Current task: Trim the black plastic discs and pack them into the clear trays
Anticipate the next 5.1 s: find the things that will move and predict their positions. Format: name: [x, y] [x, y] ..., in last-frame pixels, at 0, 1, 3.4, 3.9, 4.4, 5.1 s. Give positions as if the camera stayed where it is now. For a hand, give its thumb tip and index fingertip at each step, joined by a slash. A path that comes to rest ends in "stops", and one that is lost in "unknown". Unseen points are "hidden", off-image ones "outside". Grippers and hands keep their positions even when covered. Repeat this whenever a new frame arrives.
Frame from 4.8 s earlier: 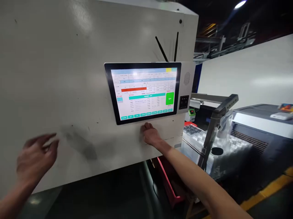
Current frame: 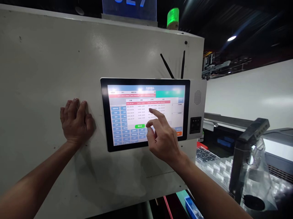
right hand: [152, 129]/[148, 129] [147, 135]/[145, 137] [166, 151]/[163, 151] [166, 148]/[162, 148] [151, 139]/[147, 140] [157, 125]/[154, 125]

